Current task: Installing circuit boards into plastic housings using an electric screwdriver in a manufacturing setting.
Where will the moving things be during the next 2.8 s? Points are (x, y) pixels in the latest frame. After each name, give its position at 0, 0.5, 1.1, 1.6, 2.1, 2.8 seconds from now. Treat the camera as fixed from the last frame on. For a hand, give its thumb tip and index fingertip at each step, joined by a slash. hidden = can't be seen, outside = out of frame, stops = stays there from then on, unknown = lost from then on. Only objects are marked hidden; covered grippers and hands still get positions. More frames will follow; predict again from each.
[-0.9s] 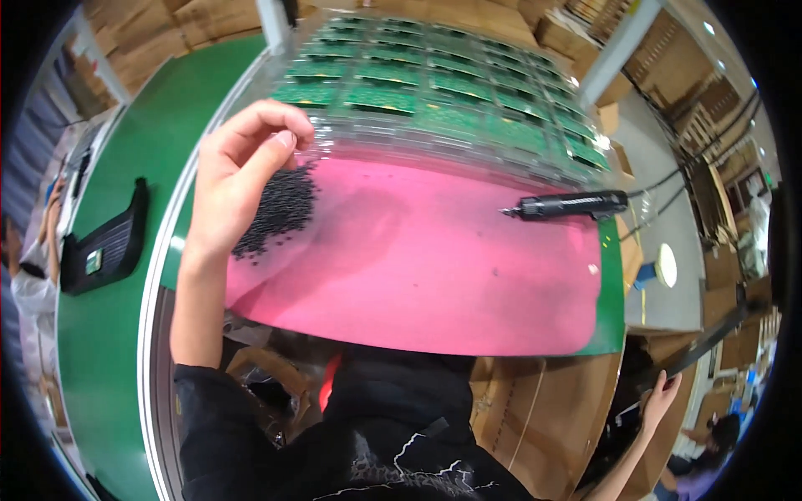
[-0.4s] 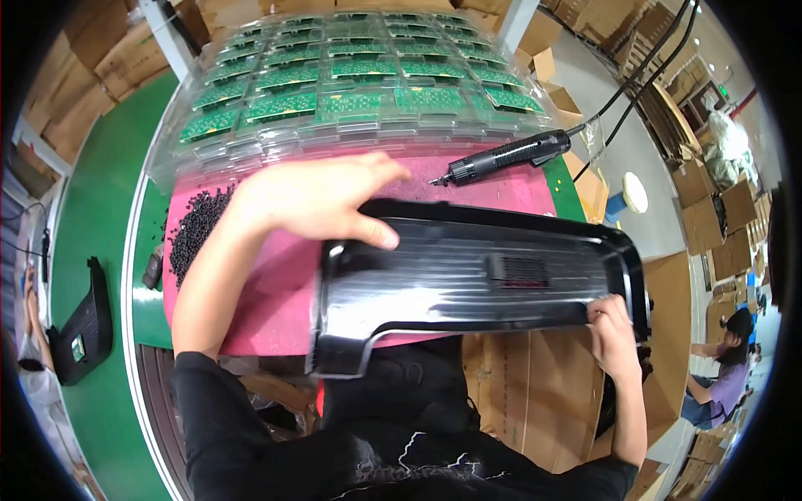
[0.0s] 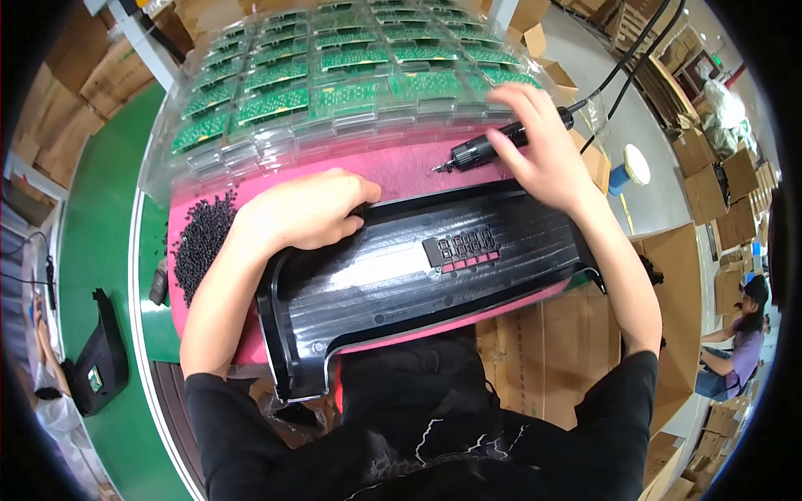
black plastic housing: (432, 266) (419, 269) (419, 269) (419, 269) (419, 269) (396, 264)
green circuit board: (424, 53) (428, 45) (434, 149) (443, 222) (428, 241) (414, 240)
left hand: (354, 227)/(363, 205) (336, 218)/(340, 183) (398, 161)/(410, 135) (398, 259)/(403, 206) (385, 281)/(386, 232) (363, 228)/(353, 206)
right hand: (500, 131)/(499, 97) (445, 73)/(447, 51) (503, 179)/(509, 113) (488, 250)/(487, 198) (474, 263)/(464, 216) (518, 198)/(521, 150)

